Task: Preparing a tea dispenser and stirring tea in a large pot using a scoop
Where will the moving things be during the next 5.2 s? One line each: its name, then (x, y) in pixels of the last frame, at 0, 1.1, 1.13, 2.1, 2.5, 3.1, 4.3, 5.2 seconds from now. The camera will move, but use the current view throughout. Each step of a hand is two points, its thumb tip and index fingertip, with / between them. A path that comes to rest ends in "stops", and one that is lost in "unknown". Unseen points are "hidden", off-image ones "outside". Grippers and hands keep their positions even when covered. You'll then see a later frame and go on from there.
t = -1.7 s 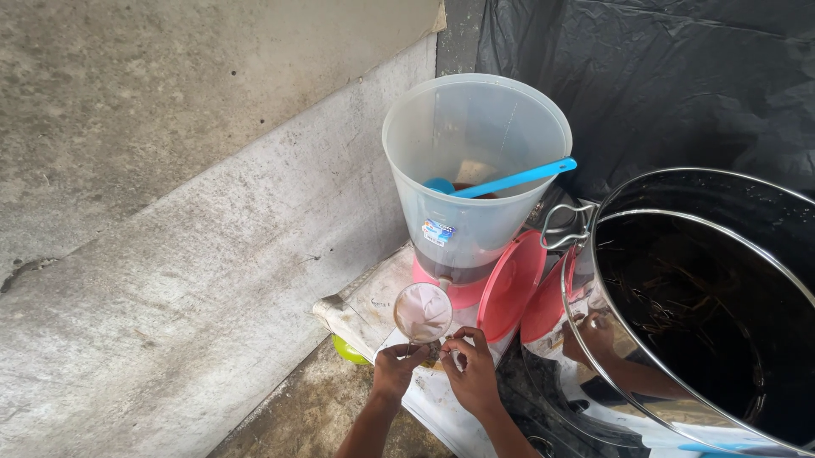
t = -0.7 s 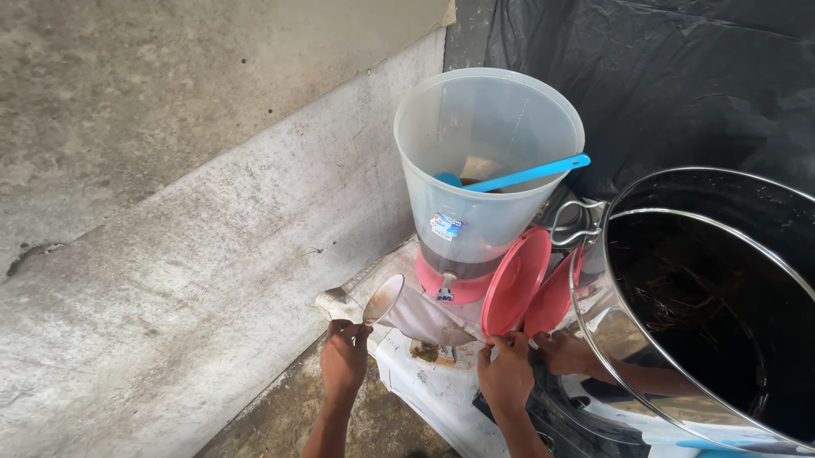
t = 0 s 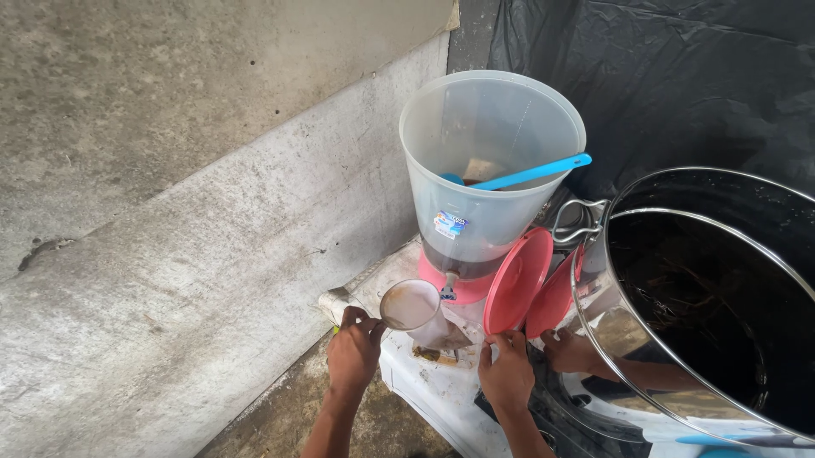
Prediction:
cloth tea strainer with wire rim: (418, 314) (448, 337) (446, 340) (452, 340) (448, 336) (441, 344) stops
left hand: (384, 323)/(378, 324) (415, 346)/(421, 332) (416, 348)/(421, 332) (418, 354)/(412, 360) (416, 349)/(410, 343) (407, 349)/(407, 352) (411, 346)/(411, 335) (403, 362)/(436, 336)
right hand: (487, 347)/(485, 342) (475, 336)/(477, 344) (475, 338)/(477, 346) (483, 341)/(483, 348) (478, 337)/(478, 342) (465, 346)/(466, 356) (434, 374)/(467, 350) (474, 359)/(437, 335)

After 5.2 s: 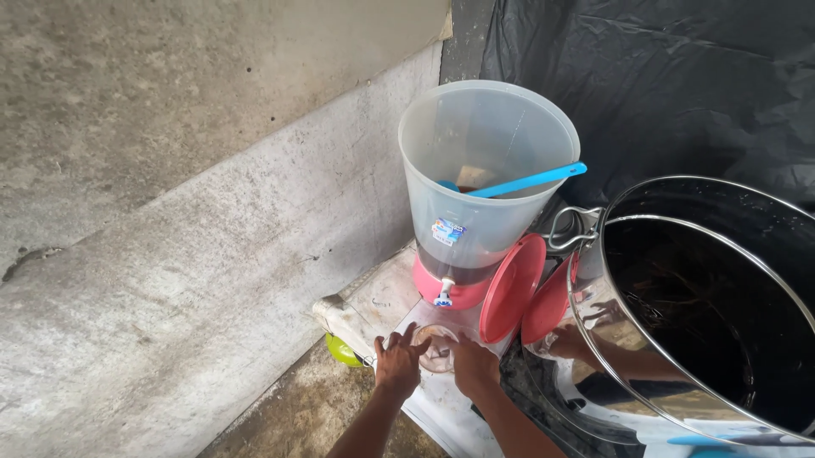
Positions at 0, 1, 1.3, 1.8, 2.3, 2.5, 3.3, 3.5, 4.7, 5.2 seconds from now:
cloth tea strainer with wire rim: (436, 349) (440, 344) (445, 343) (450, 334) (447, 330) (447, 331) (438, 328) stops
blue long-handled plastic scoop: (504, 187) (504, 187) (504, 187) (504, 187) (504, 187) (504, 187) hidden hidden (503, 154) (522, 146)
left hand: (400, 364)/(432, 338) (431, 363)/(425, 329) (425, 361)/(434, 321) (440, 331)/(429, 330) (439, 344)/(438, 310) (440, 329)/(433, 309) (480, 169)/(479, 149) (496, 150)/(496, 127) (452, 152)/(475, 132) (455, 151)/(479, 129)
right hand: (471, 361)/(434, 337) (454, 354)/(459, 350) (456, 349)/(465, 346) (461, 337)/(469, 331) (457, 351)/(453, 311) (454, 336)/(463, 321) (512, 182)/(509, 159) (527, 160)/(524, 137) (550, 127)/(546, 141) (599, 156)/(605, 162)

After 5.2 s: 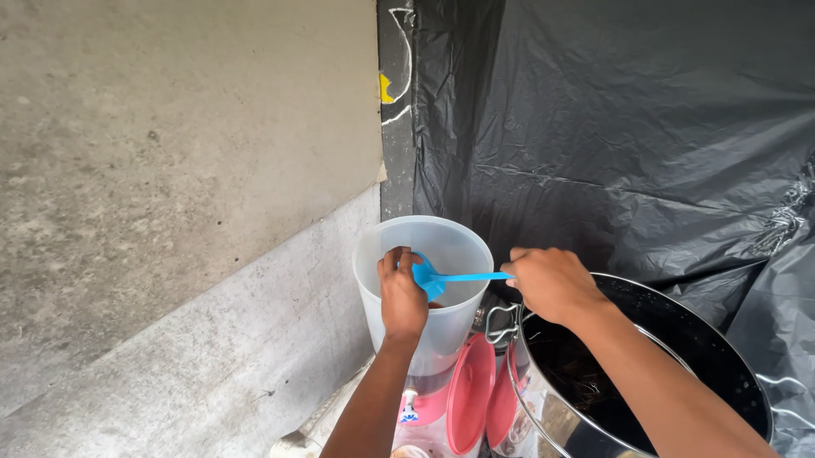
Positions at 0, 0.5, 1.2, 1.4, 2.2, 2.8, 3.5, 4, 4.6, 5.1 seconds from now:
blue long-handled plastic scoop: (458, 277) (472, 284) (533, 236) (595, 266) (597, 387) (576, 369) (608, 386) (622, 414) (583, 413) (568, 379)
left hand: (405, 287)/(421, 268) (412, 265)/(415, 259) (446, 315)/(441, 319) (429, 310)/(439, 325) (480, 312)/(487, 340) (484, 323)/(497, 330) (489, 321)/(503, 336) (485, 320)/(493, 335) stops
right hand: (516, 283)/(522, 287) (539, 295)/(546, 301) (674, 256)/(657, 245) (778, 278)/(742, 272) (694, 370)/(680, 360) (660, 363)/(664, 366) (669, 365)/(676, 385) (676, 396)/(679, 391) (640, 398)/(651, 398) (651, 361)/(641, 375)

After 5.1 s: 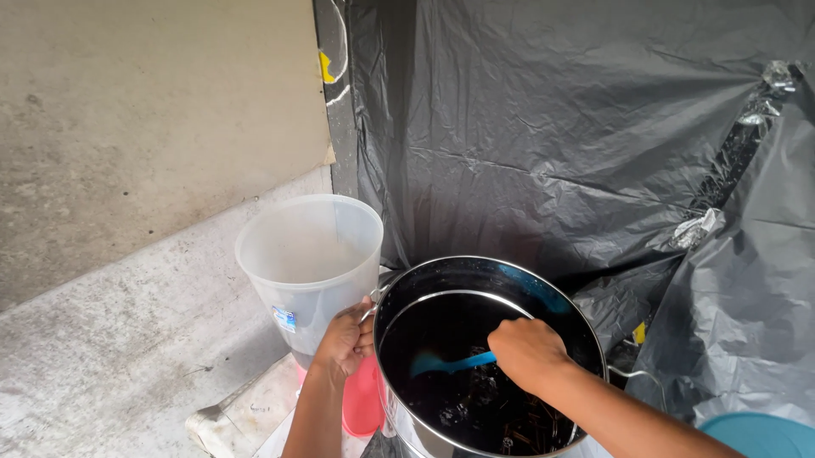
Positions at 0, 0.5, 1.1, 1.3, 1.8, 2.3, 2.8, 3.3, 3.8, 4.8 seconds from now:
blue long-handled plastic scoop: (461, 364) (496, 372) (494, 416) (476, 409) (463, 369) (491, 362) (510, 413) (478, 418) (460, 374) (516, 420)
right hand: (521, 346)/(513, 360) (533, 357)/(528, 366) (536, 372)/(534, 386) (522, 376)/(521, 384) (500, 361)/(513, 362) (540, 348)/(528, 358) (529, 366)/(528, 389) (525, 376)/(521, 388) (518, 358)/(509, 371) (549, 384)/(545, 389)

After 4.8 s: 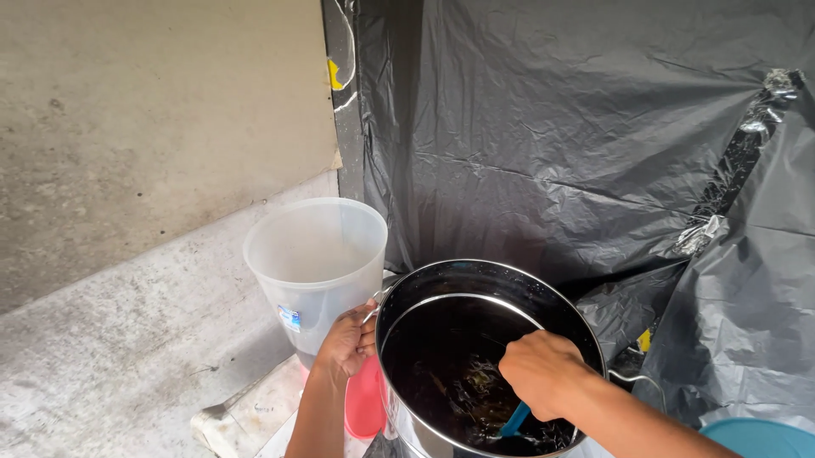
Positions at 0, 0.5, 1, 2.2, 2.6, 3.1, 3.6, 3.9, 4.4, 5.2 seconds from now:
blue long-handled plastic scoop: (514, 421) (466, 411) (469, 360) (466, 396) (464, 364) (501, 378) (501, 424) (469, 402) (475, 361) (515, 422)
right hand: (548, 386)/(544, 391) (499, 392)/(507, 392) (518, 355)/(539, 363) (501, 383)/(520, 383) (536, 349)/(517, 363) (541, 367)/(535, 378) (546, 396)/(538, 404) (530, 368)/(478, 363) (547, 355)/(534, 368) (551, 395)/(547, 396)

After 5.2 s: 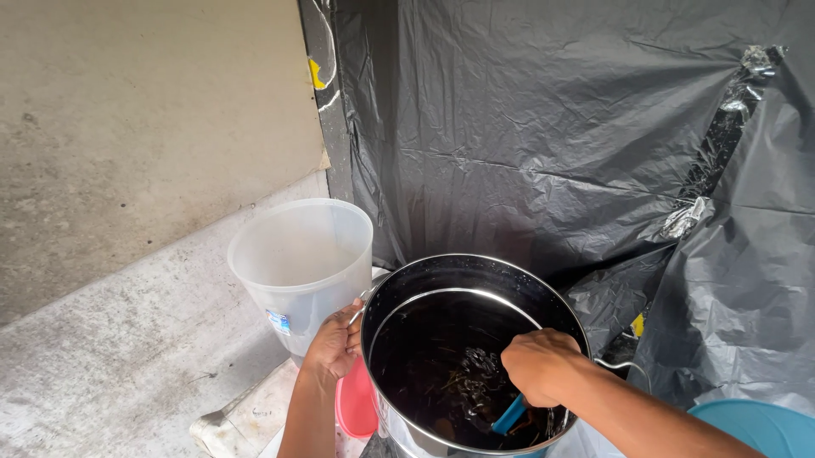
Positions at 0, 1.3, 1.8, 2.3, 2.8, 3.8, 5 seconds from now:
blue long-handled plastic scoop: (508, 416) (486, 362) (505, 405) (469, 399) (459, 364) (500, 407) (480, 364)
right hand: (543, 387)/(539, 388) (542, 350)/(528, 341) (547, 377)/(534, 393) (524, 375)/(515, 392) (536, 349)/(523, 370) (528, 390)/(533, 383) (542, 348)/(526, 357)

